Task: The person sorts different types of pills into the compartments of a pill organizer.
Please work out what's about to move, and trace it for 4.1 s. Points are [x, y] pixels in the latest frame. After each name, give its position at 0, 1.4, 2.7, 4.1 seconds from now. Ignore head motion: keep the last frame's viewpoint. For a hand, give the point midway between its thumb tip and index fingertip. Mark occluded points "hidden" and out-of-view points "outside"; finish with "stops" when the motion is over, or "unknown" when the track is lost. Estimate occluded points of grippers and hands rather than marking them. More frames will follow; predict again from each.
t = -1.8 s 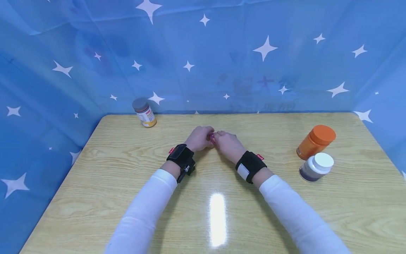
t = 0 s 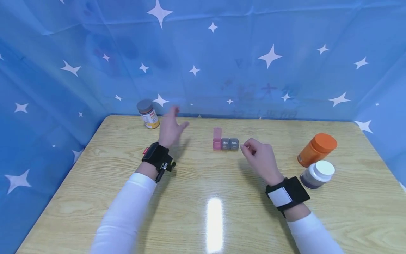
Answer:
pill bottle with white and yellow label: [150, 118] [205, 155] [229, 187] [230, 191]
gray bottle cap with orange inside: [145, 106] [202, 139] [232, 174] [233, 181]
left hand: [183, 116] [205, 147] [217, 171] [236, 181]
right hand: [240, 147] [244, 160] [226, 178] [226, 182]

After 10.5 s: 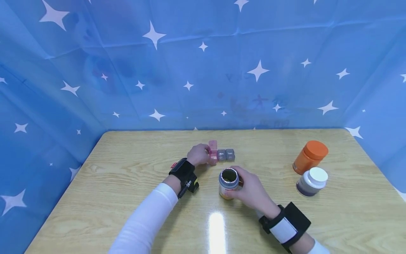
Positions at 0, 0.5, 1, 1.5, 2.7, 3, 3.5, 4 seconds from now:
gray bottle cap with orange inside: hidden [176, 182] [177, 182] [177, 179] [230, 174] stops
left hand: [212, 158] [194, 150] [177, 181] [179, 181] [231, 174] stops

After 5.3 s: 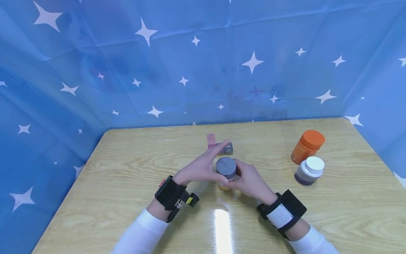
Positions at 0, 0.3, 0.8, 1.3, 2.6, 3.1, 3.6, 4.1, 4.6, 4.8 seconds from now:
pill bottle with white and yellow label: [225, 181] [226, 182] [225, 182] [225, 181] [223, 185] [237, 182] [312, 197] stops
gray bottle cap with orange inside: [226, 167] [227, 167] [226, 167] [226, 168] [224, 170] [241, 170] [327, 187] stops
left hand: [230, 160] [231, 161] [234, 164] [215, 150] [232, 168] [210, 161] [203, 162] [201, 160] [207, 151] [208, 154]
right hand: [222, 172] [225, 170] [224, 175] [222, 173] [221, 176] [235, 175] [314, 191] [322, 187] [232, 150] [216, 139]

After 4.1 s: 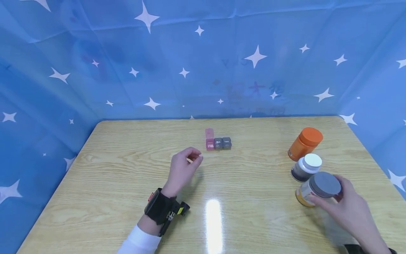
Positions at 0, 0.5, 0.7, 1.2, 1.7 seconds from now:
pink and gray pill organizer: [218, 143] [218, 143] [213, 142] [209, 145] [213, 142]
left hand: [201, 155] [205, 146] [206, 149] [206, 148] [206, 146]
right hand: [319, 184] [234, 146] [216, 134] [209, 142] [208, 145]

